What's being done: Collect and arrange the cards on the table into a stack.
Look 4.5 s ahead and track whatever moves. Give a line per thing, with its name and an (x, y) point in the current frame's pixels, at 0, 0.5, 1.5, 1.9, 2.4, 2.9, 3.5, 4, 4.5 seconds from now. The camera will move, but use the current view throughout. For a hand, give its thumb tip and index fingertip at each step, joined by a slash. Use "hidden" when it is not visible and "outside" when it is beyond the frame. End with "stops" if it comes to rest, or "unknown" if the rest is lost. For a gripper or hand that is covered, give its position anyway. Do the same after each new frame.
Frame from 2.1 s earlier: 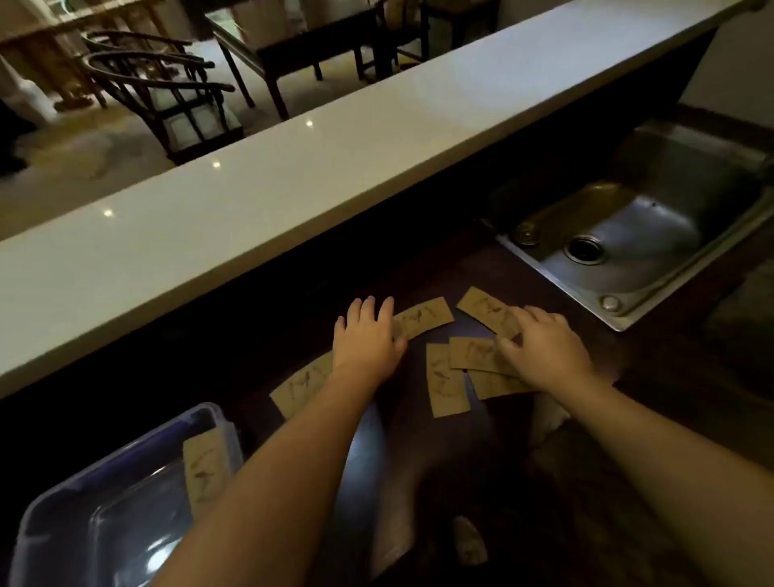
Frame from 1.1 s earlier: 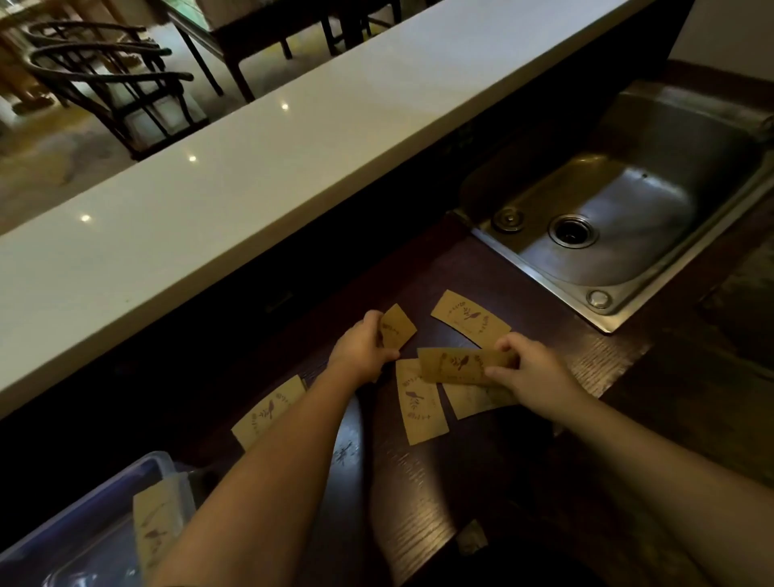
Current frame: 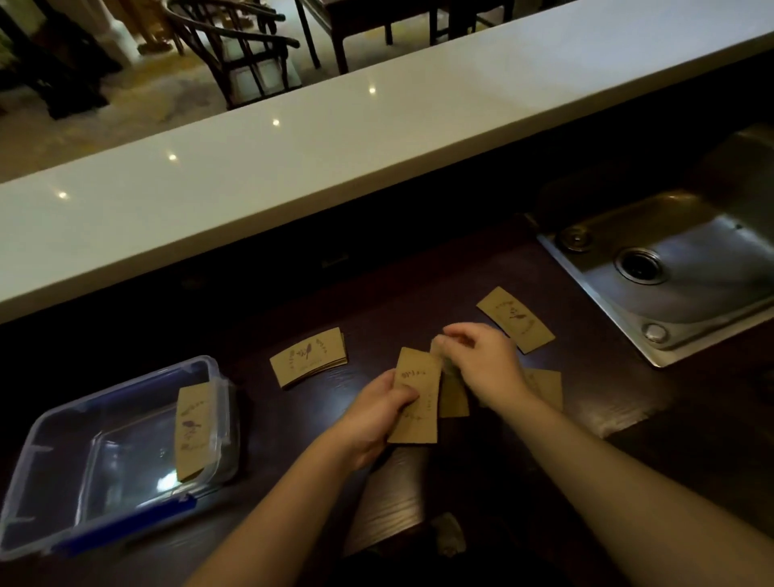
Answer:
brown printed card: (515, 318) (505, 313) (401, 383) (390, 377) (418, 375) hidden hidden hidden hidden
brown printed card: (539, 389) (539, 389) (539, 389) (517, 387) (458, 395) (410, 408) (366, 399) (380, 387) hidden
brown printed card: (453, 390) (453, 390) (453, 390) (453, 390) (453, 390) (453, 390) (445, 384) (405, 398) (393, 415)
left hand: (419, 391)/(428, 376) (401, 381)/(408, 370) (399, 373)/(408, 367) (388, 367)/(394, 361) (417, 381)/(430, 373) (407, 387)/(420, 383) (356, 384)/(370, 378) (378, 381)/(399, 368) (394, 396)/(405, 382)
right hand: (439, 336)/(441, 330) (516, 323)/(525, 317) (465, 334)/(468, 319) (529, 412)/(531, 367) (468, 375)/(458, 346) (419, 356)/(426, 331) (450, 385)/(465, 354) (417, 379)/(422, 362) (402, 398)/(397, 351)

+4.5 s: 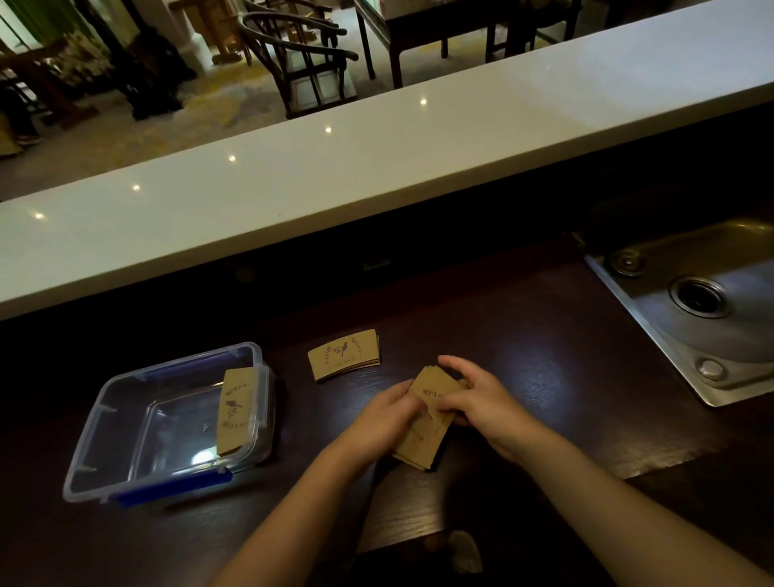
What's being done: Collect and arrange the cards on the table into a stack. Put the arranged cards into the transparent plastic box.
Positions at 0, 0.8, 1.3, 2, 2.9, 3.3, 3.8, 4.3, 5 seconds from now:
stack of brown printed cards: (343, 355) (350, 347) (349, 353) (357, 359) (361, 373) (359, 371) (363, 367) (333, 345) (180, 383)
left hand: (427, 401)/(438, 389) (331, 372)/(329, 323) (345, 362)/(333, 329) (346, 377)/(342, 345) (354, 390)/(348, 352) (348, 386)/(345, 347) (350, 381)/(347, 346) (324, 361)/(323, 336) (166, 383)/(182, 376)
right hand: (434, 405)/(433, 357) (357, 346)/(364, 324) (353, 349)/(367, 328) (370, 371)/(349, 330) (375, 388)/(363, 347) (385, 382)/(371, 340) (381, 377)/(372, 343) (350, 329)/(349, 273) (209, 338)/(215, 310)

